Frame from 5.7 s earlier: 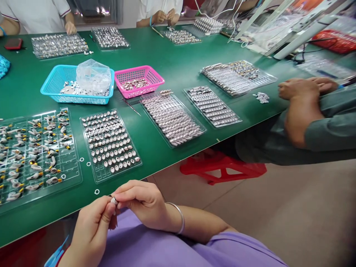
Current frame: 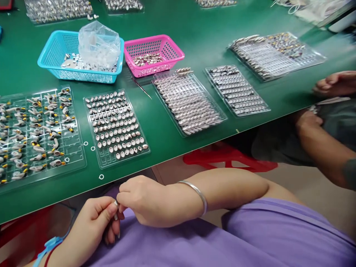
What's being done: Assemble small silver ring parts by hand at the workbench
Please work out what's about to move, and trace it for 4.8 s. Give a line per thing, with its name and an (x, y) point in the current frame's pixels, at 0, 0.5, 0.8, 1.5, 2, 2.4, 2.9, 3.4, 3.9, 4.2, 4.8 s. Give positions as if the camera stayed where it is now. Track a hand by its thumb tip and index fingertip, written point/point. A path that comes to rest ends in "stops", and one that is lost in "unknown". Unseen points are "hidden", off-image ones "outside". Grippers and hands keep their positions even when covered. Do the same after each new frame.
white and silver earbud piece: (116, 206) (114, 197) (114, 197) (114, 197) (116, 198) (114, 198) (116, 203) (122, 223) (121, 201) (121, 199) (125, 207)
left hand: (125, 201)/(121, 222) (117, 196)/(119, 212) (115, 197)/(118, 212) (116, 197)/(115, 218) (116, 198)/(116, 218) (114, 199)/(115, 219) (121, 201)/(117, 222) (132, 214)/(125, 237) (124, 199)/(119, 222) (120, 200)/(117, 218) (116, 204)/(121, 219)
right hand: (132, 205)/(125, 214) (120, 198)/(115, 198) (120, 200)/(115, 197) (123, 201)/(116, 200) (125, 200)/(118, 201) (124, 197)/(116, 202) (121, 200)/(120, 209) (125, 213)/(125, 223) (123, 203)/(119, 200) (123, 208)/(122, 200) (128, 217)/(128, 214)

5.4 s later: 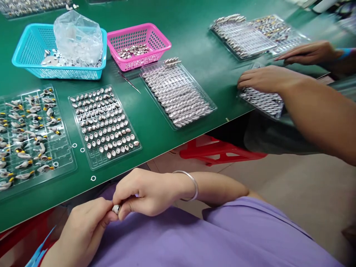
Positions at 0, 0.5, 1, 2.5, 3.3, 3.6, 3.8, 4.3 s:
white and silver earbud piece: (116, 209) (115, 212) (109, 203) (117, 209) (115, 201) (113, 199) (112, 193) (111, 188)
left hand: (107, 211)/(112, 224) (102, 213)/(112, 227) (104, 207)/(110, 209) (110, 213)/(115, 209) (101, 210)/(110, 198) (100, 206)/(109, 197) (108, 196)/(112, 194) (110, 193)/(109, 203)
right hand: (119, 216)/(118, 217) (117, 215)/(119, 221) (112, 210)/(105, 204) (118, 213)/(127, 219) (115, 213)/(118, 202) (115, 210)/(115, 199) (113, 204)/(111, 194) (113, 195)/(111, 184)

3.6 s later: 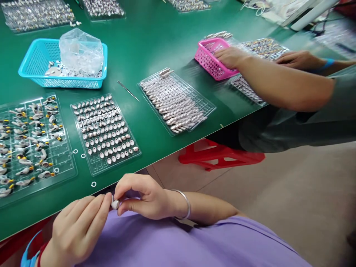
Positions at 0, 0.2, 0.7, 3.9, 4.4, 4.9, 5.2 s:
white and silver earbud piece: (115, 204) (114, 198) (113, 193) (183, 75) hidden hidden hidden
left hand: (102, 212)/(111, 203) (109, 202)/(114, 199) (112, 198)/(111, 209) unknown
right hand: (117, 215)/(116, 205) (115, 209)/(113, 199) (115, 200)/(113, 189) (181, 76)/(183, 73) (177, 74)/(179, 69) (109, 131)/(107, 125) (76, 133)/(74, 133)

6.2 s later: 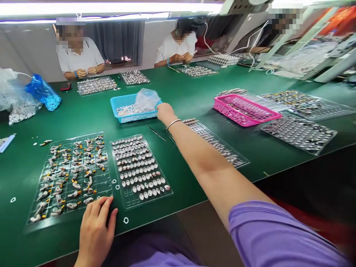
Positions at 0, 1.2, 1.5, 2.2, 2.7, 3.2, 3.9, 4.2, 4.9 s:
blue plastic basket with bag of parts: (136, 107) (146, 106) stops
white earbud body with stem: hidden (136, 218) (142, 217) (147, 205) (147, 206) (145, 206) (181, 190) (185, 183) (169, 221)
small oval silver earbud cap: hidden (128, 210) (135, 210) (136, 210) (136, 211) (137, 218) hidden hidden (144, 210)
left hand: (113, 210)/(112, 199) (122, 209)/(128, 204) (132, 215)/(130, 211) (132, 218)/(134, 216) (131, 217)/(135, 221) (135, 222)/(138, 231) (135, 221)/(142, 219) (145, 189)/(147, 191) (145, 215)/(142, 206)
right hand: (151, 113)/(152, 109) (140, 219)/(137, 218) (136, 238)/(144, 218) (141, 211)/(144, 215) (141, 212)/(146, 216) (140, 221)/(145, 222) (178, 197)/(183, 203) (180, 186)/(182, 191) (163, 227)/(166, 226)

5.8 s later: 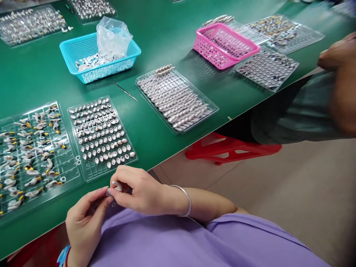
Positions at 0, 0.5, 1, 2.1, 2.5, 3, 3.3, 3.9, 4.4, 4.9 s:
white earbud body with stem: (117, 185) (117, 187) (115, 186) (111, 190) (110, 199) (110, 201) (110, 201) stops
small oval silver earbud cap: (109, 192) (109, 192) (107, 196) (103, 192) (102, 192) (113, 193) (115, 192) (118, 196) (117, 203) (117, 201)
left hand: (109, 198)/(107, 190) (107, 199)/(105, 192) (105, 203)/(98, 195) (102, 199)/(103, 193) (98, 197)/(95, 184) (106, 192)/(104, 191) (105, 197)/(102, 197) (107, 199)/(104, 199) (109, 198)/(105, 199) (112, 202)/(110, 193)
right hand: (112, 191)/(119, 194) (112, 191)/(119, 195) (108, 199)/(113, 196) (110, 197)/(107, 191) (113, 203)/(106, 191) (115, 207)/(110, 194) (115, 206)/(110, 193) (113, 205)/(111, 192) (111, 203)/(110, 193) (113, 196)/(111, 195)

